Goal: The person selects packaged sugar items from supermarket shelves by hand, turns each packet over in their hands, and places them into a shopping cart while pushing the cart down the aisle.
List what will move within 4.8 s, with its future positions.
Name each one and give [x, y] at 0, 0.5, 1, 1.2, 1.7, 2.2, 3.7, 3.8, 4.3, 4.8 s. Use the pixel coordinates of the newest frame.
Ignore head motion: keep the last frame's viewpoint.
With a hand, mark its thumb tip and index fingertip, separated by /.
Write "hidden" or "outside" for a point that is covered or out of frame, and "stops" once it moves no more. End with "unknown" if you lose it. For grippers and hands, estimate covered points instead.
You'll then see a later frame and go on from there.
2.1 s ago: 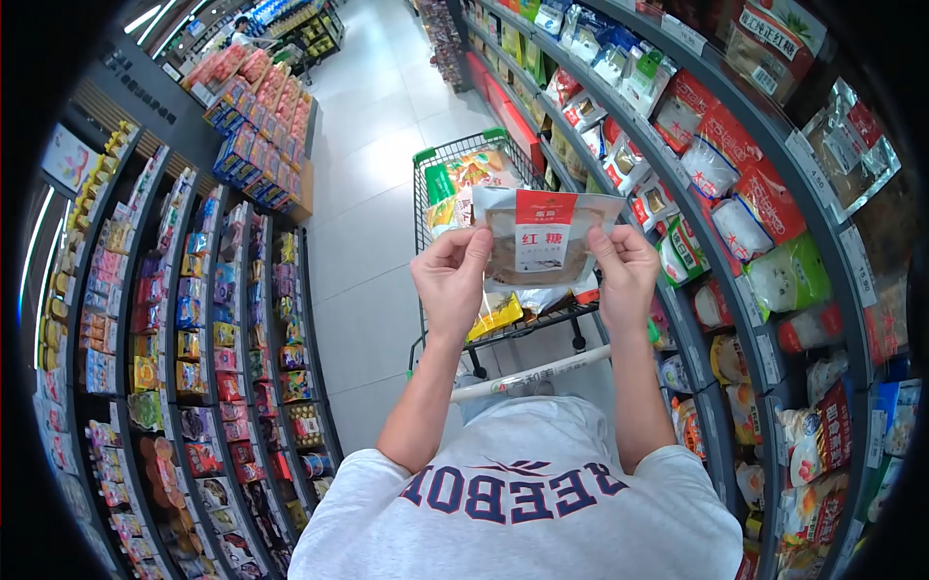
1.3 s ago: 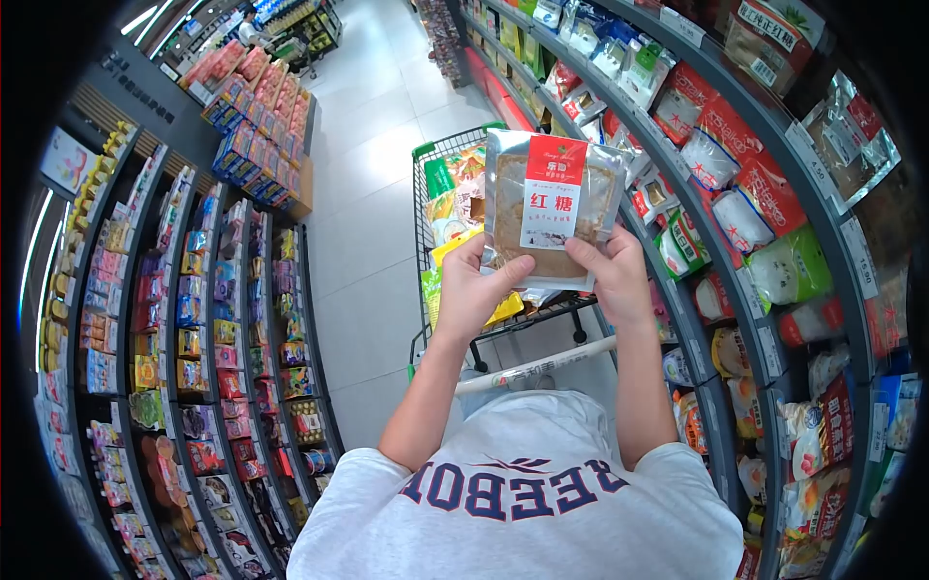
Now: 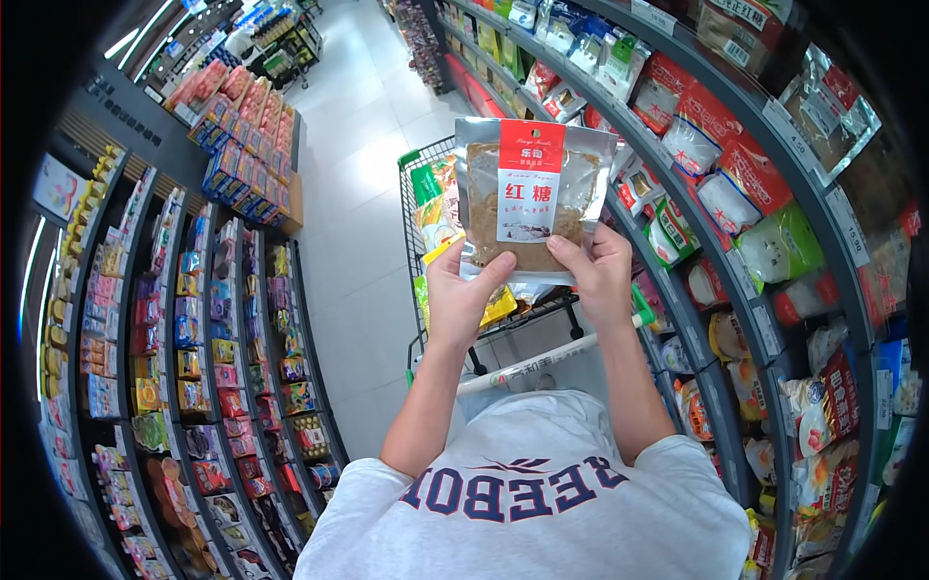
silver brown sugar packet with red and white label: [530, 197] [533, 200] [532, 203] [538, 206] [536, 202] [535, 196] [528, 211] [527, 213] [518, 223] [523, 220]
left hand: [511, 256]/[503, 234] [511, 261]/[503, 236] [512, 265]/[503, 240] [513, 264]/[502, 239] [515, 262]/[505, 237] [515, 256]/[505, 232] [499, 228]/[497, 231] stops
right hand: [552, 241]/[549, 224] [559, 246]/[553, 223] [560, 245]/[552, 221] [563, 244]/[556, 221] [574, 229]/[565, 202] [575, 226]/[569, 209] [550, 231]/[545, 213] [550, 230]/[545, 212] [543, 239]/[538, 221] [547, 237]/[541, 219]

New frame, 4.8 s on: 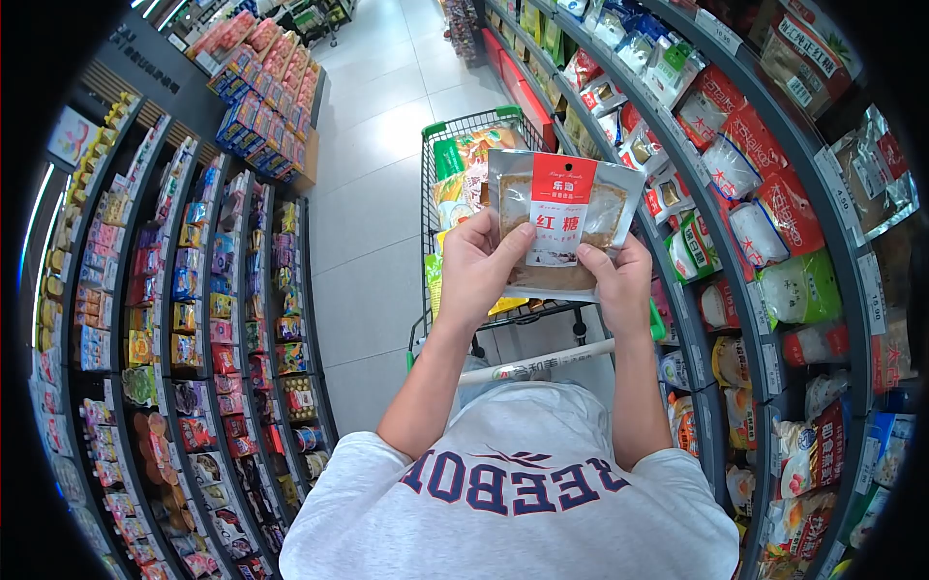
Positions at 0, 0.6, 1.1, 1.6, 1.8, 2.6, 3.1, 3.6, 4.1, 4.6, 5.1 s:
left hand: [529, 228]/[523, 234] [529, 226]/[527, 224] [538, 234]/[534, 229] [541, 245]/[534, 240] [546, 252]/[535, 243] [546, 255]/[539, 232] [544, 265]/[541, 247] [535, 252]/[530, 246] [536, 258]/[530, 245] [542, 269]/[534, 246] [546, 281]/[538, 253]
right hand: [582, 246]/[578, 226] [576, 254]/[571, 232] [586, 243]/[585, 223] [569, 255]/[569, 239] [574, 250]/[574, 234] [555, 255]/[557, 240] [555, 259]/[558, 235] [560, 253]/[565, 228] [557, 265]/[564, 237] [557, 272]/[562, 245] [571, 267]/[570, 249]

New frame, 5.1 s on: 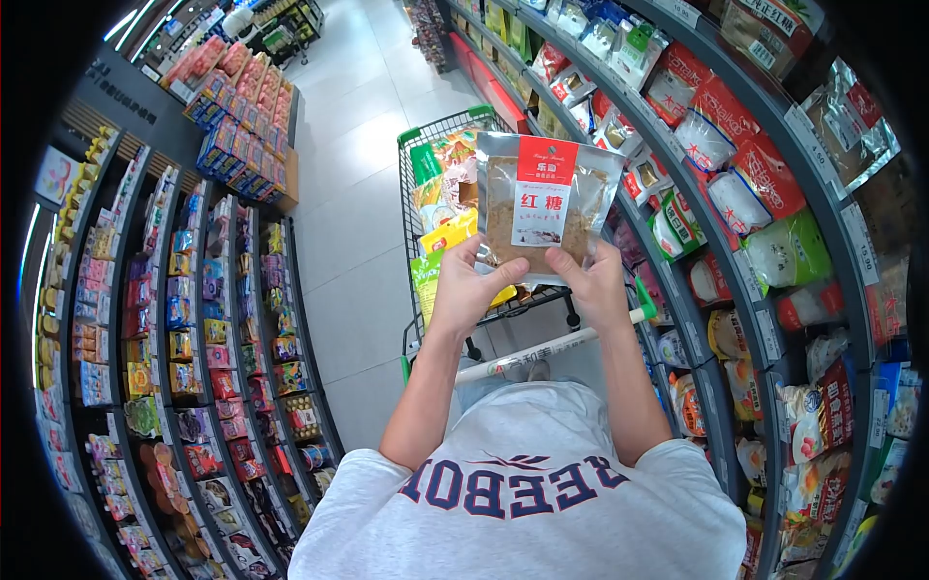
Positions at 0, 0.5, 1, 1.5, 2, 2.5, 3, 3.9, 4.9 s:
silver brown sugar packet with red and white label: [543, 206] [539, 213] [544, 215] [571, 220] [565, 218] [547, 219] [551, 212] [548, 233] [531, 244]
left hand: [527, 266]/[517, 240] [522, 266]/[514, 242] [528, 266]/[519, 242] [490, 233]/[488, 215] [499, 244]/[508, 235] [517, 259]/[512, 241] [525, 261]/[514, 243] [463, 294]/[464, 289] [490, 332]/[481, 316]
right hand: [550, 250]/[547, 233] [565, 232]/[556, 225] [572, 232]/[567, 210] [588, 220]/[590, 205] [569, 237]/[573, 217] [543, 273]/[551, 234] [545, 263]/[551, 233] [566, 247]/[576, 231] [519, 284]/[521, 252]

